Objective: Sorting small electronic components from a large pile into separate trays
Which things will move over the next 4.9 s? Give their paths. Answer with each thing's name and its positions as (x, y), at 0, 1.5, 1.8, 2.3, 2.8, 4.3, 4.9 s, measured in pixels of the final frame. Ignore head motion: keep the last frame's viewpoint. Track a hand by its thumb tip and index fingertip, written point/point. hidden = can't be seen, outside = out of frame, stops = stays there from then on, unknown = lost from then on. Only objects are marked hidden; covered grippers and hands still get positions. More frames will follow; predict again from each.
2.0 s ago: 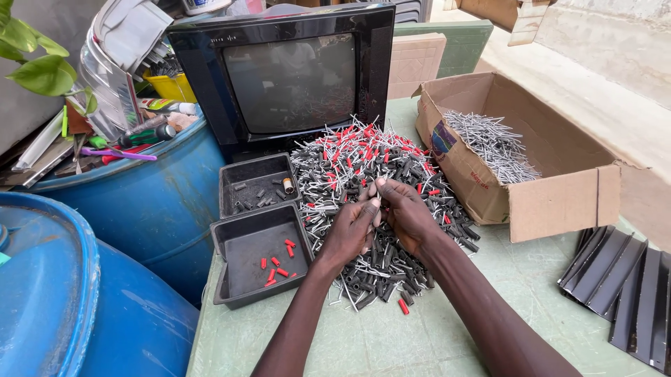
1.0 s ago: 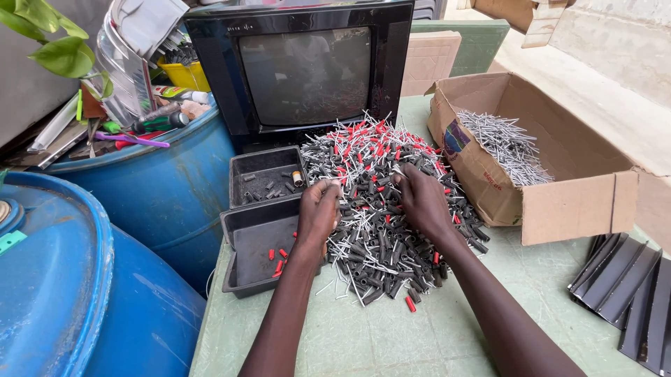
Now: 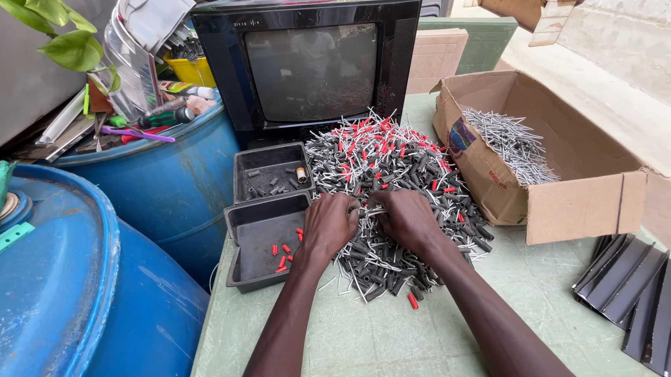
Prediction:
bunch of silver metal pins: hidden (410, 186) (395, 188) (457, 172) hidden hidden hidden
handful of black plastic sleeves: hidden hidden hidden hidden (332, 191) (335, 198) (352, 202)
left hand: (355, 214)/(360, 214) (384, 197)/(388, 209) (387, 199)/(391, 212) (383, 198)/(386, 211) (328, 172)/(339, 192) (334, 180)/(351, 190) (349, 190)/(364, 190)
right hand: (381, 218)/(375, 209) (391, 174)/(382, 185) (395, 172)/(383, 184) (474, 141)/(460, 152) (492, 133)/(512, 111) (361, 237)/(356, 233) (393, 191)/(390, 184)

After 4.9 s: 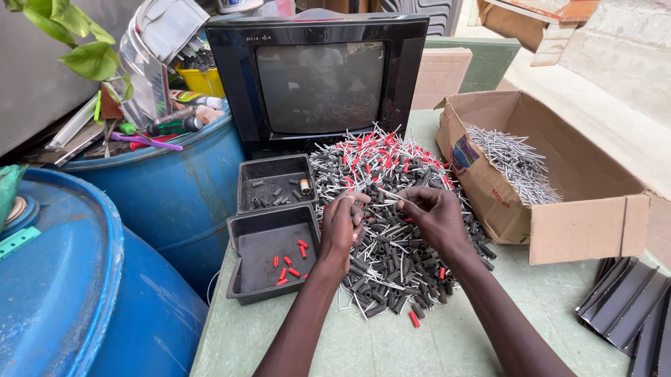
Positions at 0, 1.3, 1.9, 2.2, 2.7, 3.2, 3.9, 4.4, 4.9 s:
bunch of silver metal pins: (392, 196) (377, 211) (419, 198) (416, 200) (404, 210) (407, 202) (412, 191) (419, 194) (426, 208)
left hand: (353, 202)/(368, 202) (375, 206)/(378, 203) (377, 234)/(382, 237) (377, 246)/(386, 226) (372, 224)/(378, 221) (348, 199)/(356, 203) (343, 199)/(349, 202) (353, 239)/(348, 235) (374, 213)/(378, 212)
right hand: (397, 204)/(394, 198) (372, 221)/(369, 211) (403, 193)/(400, 209) (410, 191)/(401, 205) (386, 207)/(387, 211) (378, 234)/(373, 229) (404, 202)/(403, 208) (408, 187)/(409, 203) (410, 192)/(398, 198)

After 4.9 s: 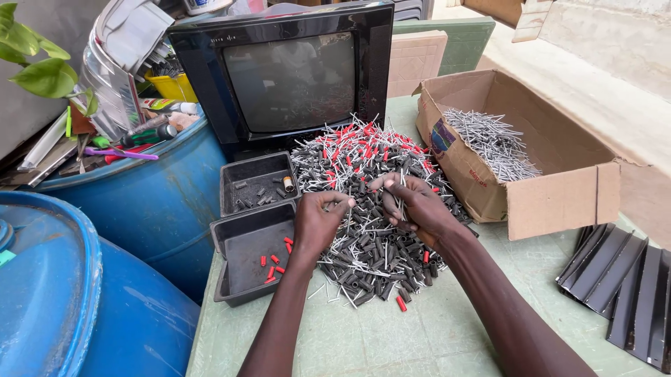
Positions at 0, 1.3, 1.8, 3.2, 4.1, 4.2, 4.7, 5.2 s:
handful of black plastic sleeves: hidden hidden hidden (337, 206) (320, 212) (320, 213) (256, 166) hidden
left hand: (352, 204)/(356, 203) (334, 189)/(346, 187) (335, 191)/(347, 188) (358, 197)/(359, 193) (317, 187)/(331, 192) (315, 188)/(331, 191) (235, 141)/(264, 143) (321, 212)/(326, 206)
right hand: (383, 181)/(372, 188) (483, 137)/(496, 115) (387, 261)/(373, 256) (358, 220)/(355, 224) (354, 242)/(355, 238) (358, 232)/(357, 232) (358, 205)/(359, 222) (370, 191)/(368, 208)

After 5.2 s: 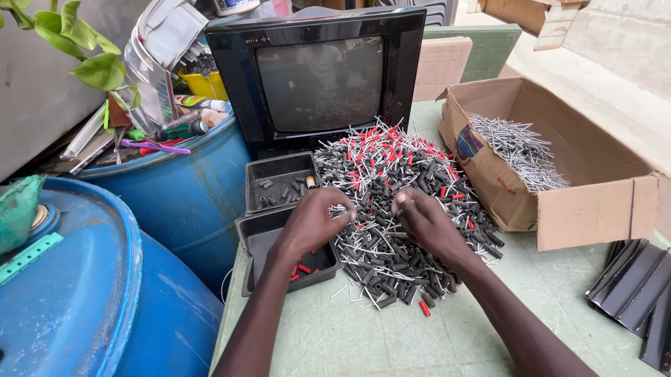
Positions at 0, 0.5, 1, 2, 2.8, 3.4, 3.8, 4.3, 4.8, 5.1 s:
bunch of silver metal pins: (399, 204) (405, 206) (410, 208) (436, 198) (435, 199) (411, 222) (428, 214) (440, 210) (449, 204) (444, 198)
black plastic sleeve: hidden hidden hidden hidden hidden hidden hidden (388, 305) (388, 332) (388, 332)
left hand: (349, 213)/(354, 207) (364, 252)/(362, 249) (383, 222)/(387, 223) (394, 232)/(401, 230) (393, 240)/(395, 238) (404, 207)/(405, 203) (401, 230)/(408, 218) (399, 283)/(399, 274) (395, 250)/(392, 255) (383, 222)/(388, 222)
right hand: (400, 195)/(397, 212) (391, 223)/(395, 226) (394, 206)/(394, 210) (420, 202)/(418, 209) (421, 204)/(413, 208) (399, 201)/(394, 217) (424, 185)/(419, 205) (436, 181)/(424, 198) (436, 179)/(440, 201) (424, 185)/(426, 208)

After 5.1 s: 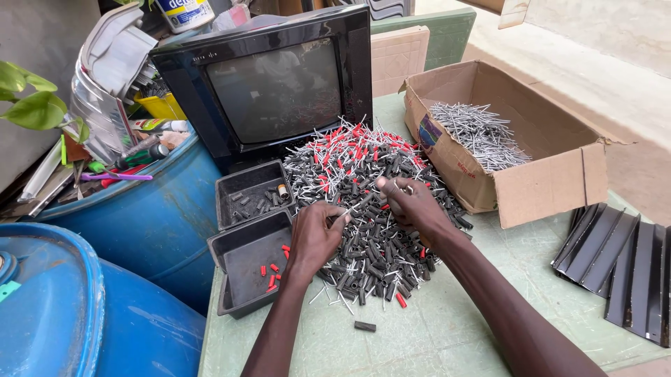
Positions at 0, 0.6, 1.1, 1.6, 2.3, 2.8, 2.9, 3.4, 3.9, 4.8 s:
bunch of silver metal pins: (401, 188) (419, 174) (383, 199) (383, 197) hidden hidden hidden hidden hidden hidden
left hand: (346, 220)/(352, 219) (353, 201)/(358, 197) (366, 202)/(372, 200) (367, 208)/(368, 199) (332, 194)/(331, 182) (344, 202)/(345, 187) (344, 202)/(346, 188) (332, 201)/(336, 187) (331, 202)/(337, 188) (384, 225)/(387, 220)
right hand: (379, 178)/(385, 200) (402, 168)/(396, 167) (356, 197)/(349, 202) (372, 187)/(365, 201) (469, 135)/(472, 121) (412, 202)/(413, 202) (410, 204)/(410, 203) (399, 194)/(397, 192) (403, 204)/(401, 202) (406, 168)/(404, 175)

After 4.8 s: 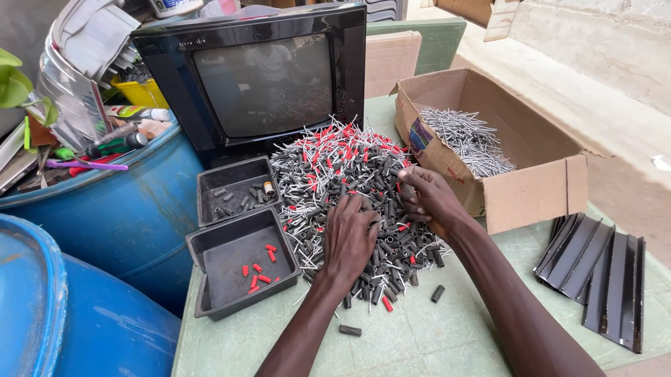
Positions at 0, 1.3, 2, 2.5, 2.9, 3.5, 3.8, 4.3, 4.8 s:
left hand: (374, 225)/(378, 220) (367, 215)/(366, 220) (360, 217)/(360, 220) (356, 215)/(358, 219) (346, 209)/(349, 209) (346, 202)/(351, 200) (343, 198)/(348, 187) (358, 196)/(360, 181) (356, 179)/(358, 176)
right hand: (400, 168)/(397, 176) (381, 204)/(400, 225) (303, 121)/(311, 121) (333, 152)/(331, 153) (376, 177)/(361, 167) (367, 190)/(362, 188) (373, 176)/(371, 186) (437, 130)/(436, 125) (386, 166)/(383, 171)

